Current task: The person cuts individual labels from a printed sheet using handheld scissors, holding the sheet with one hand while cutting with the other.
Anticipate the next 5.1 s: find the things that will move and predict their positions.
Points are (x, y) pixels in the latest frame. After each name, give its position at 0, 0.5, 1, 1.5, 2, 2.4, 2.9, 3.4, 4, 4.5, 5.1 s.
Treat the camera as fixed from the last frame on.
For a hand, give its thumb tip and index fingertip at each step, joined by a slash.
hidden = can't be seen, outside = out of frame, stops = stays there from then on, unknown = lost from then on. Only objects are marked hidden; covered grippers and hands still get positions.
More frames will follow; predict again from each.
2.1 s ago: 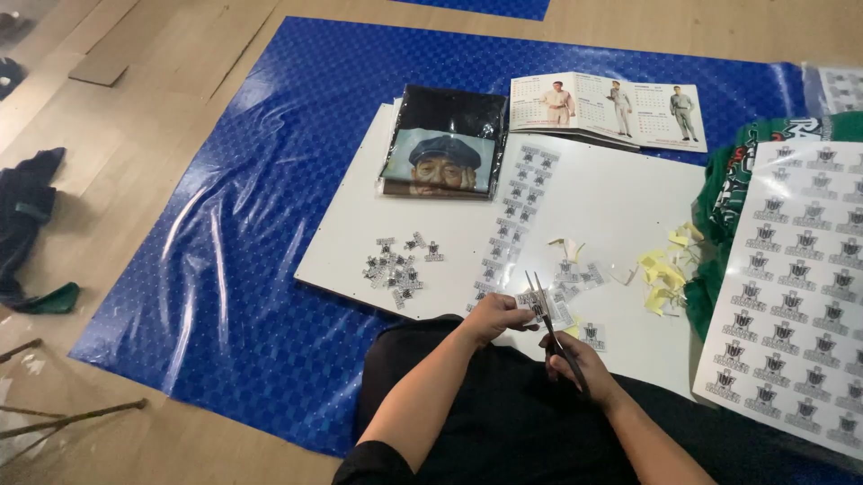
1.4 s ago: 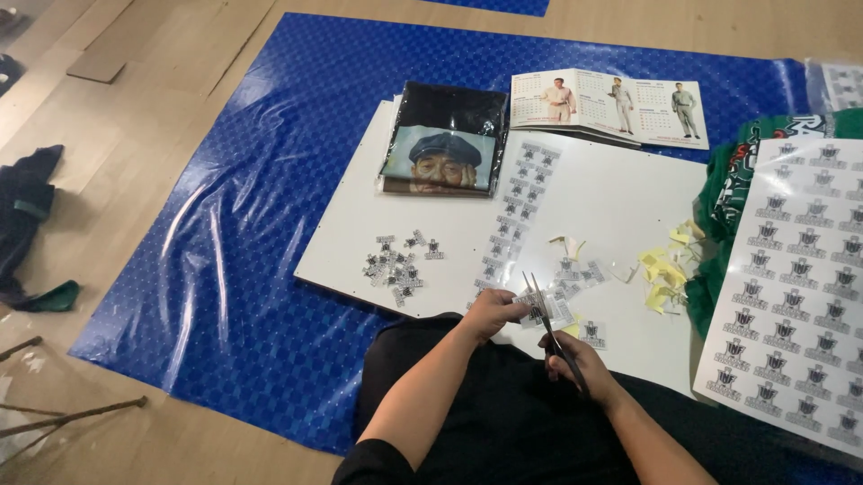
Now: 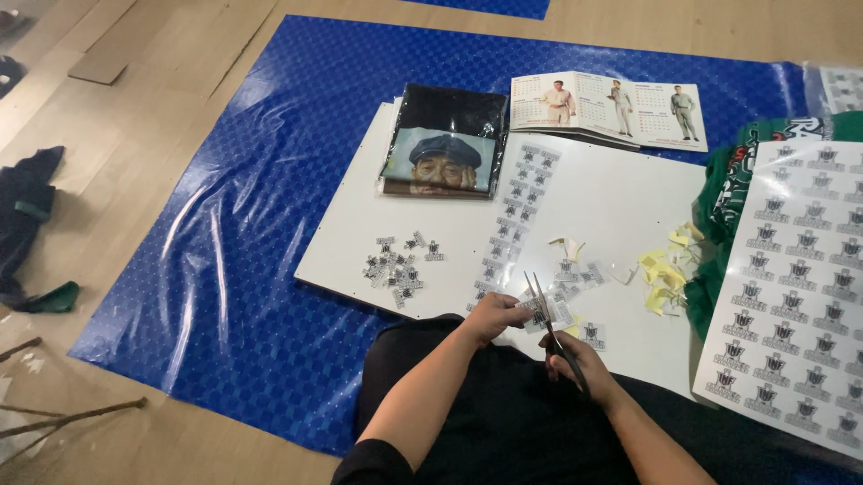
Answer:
small printed logo label: (535, 311) (536, 314) (537, 320) (538, 324) (541, 325) (543, 325) stops
left hand: (529, 314)/(528, 319) (529, 316)/(529, 320) (527, 311)/(528, 315) (529, 311)/(528, 317) (531, 313)/(531, 319) (532, 318)/(531, 321) (532, 317)/(530, 320) (536, 320)/(535, 323) (536, 331)/(534, 334) (542, 341)/(534, 335) (542, 324)/(537, 330)

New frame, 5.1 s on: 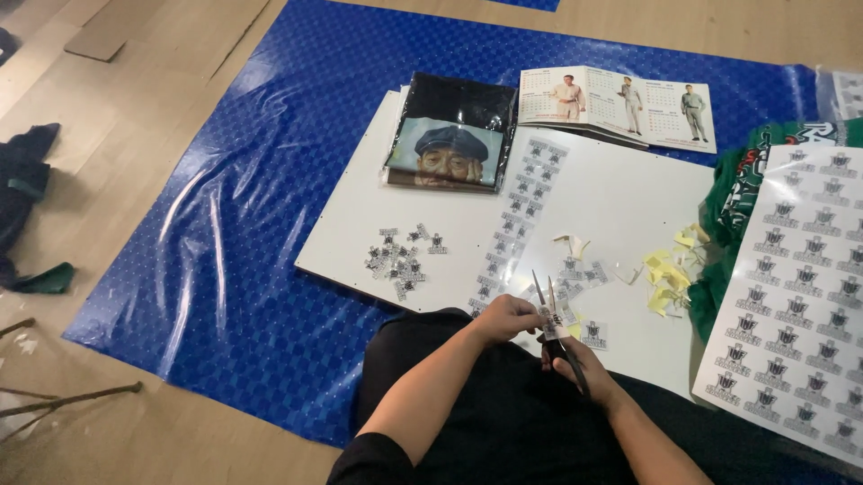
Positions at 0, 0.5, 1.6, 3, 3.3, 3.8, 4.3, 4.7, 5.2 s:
right hand: (551, 361)/(540, 347) (550, 362)/(542, 346) (550, 364)/(548, 359) (553, 365)/(544, 354) (552, 367)/(551, 361) (553, 368)/(550, 358) (555, 368)/(558, 363) (558, 368)/(553, 355) (557, 369)/(554, 356)

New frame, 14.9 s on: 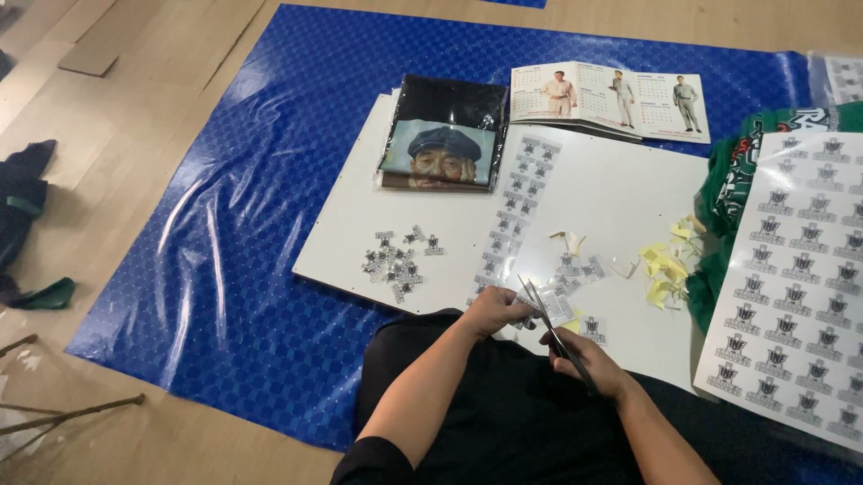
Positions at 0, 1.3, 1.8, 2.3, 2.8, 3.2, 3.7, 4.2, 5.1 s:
small printed logo label: (526, 315) (537, 323) (544, 327) (548, 325) (548, 327) (548, 328) (550, 327) (551, 327) (544, 326)
left hand: (531, 311)/(526, 315) (536, 319)/(530, 322) (539, 328)/(533, 331) (536, 318)/(535, 326) (534, 321)/(532, 325) (535, 324)/(533, 327) (539, 326)/(537, 330) (540, 329)/(537, 332) (528, 319)/(529, 321)
right hand: (550, 363)/(540, 346) (553, 357)/(541, 342) (549, 361)/(542, 347) (552, 356)/(544, 339) (562, 358)/(543, 344) (565, 359)/(549, 358) (552, 362)/(544, 345) (551, 364)/(553, 359) (558, 362)/(550, 343)

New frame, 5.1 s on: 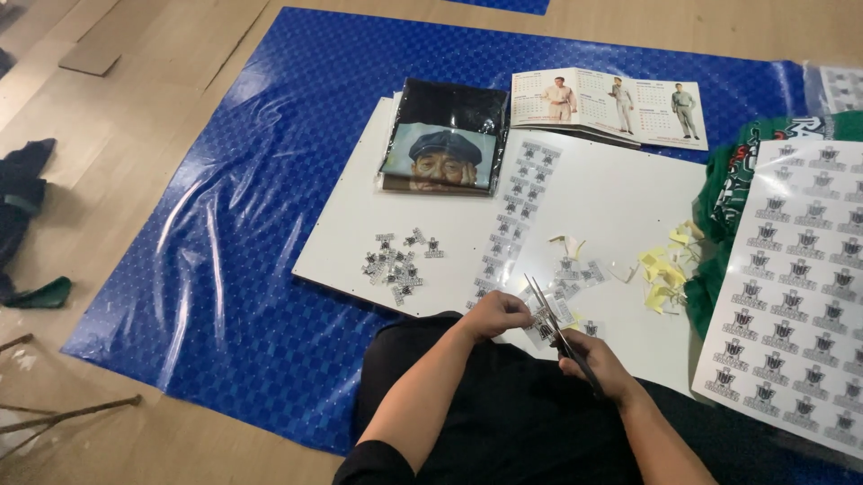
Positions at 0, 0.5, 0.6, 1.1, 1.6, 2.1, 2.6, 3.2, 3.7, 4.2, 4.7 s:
small printed logo label: (543, 329) (542, 327) (542, 327) (542, 327) (541, 327) (536, 322) (526, 316) (521, 306) (513, 319) stops
left hand: (528, 321)/(529, 323) (529, 321)/(528, 323) (528, 320)/(528, 321) (529, 319)/(528, 321) (529, 324)/(526, 325) (527, 318)/(525, 319) (523, 307)/(521, 310) (525, 297)/(523, 308) (524, 308)/(519, 307) stops

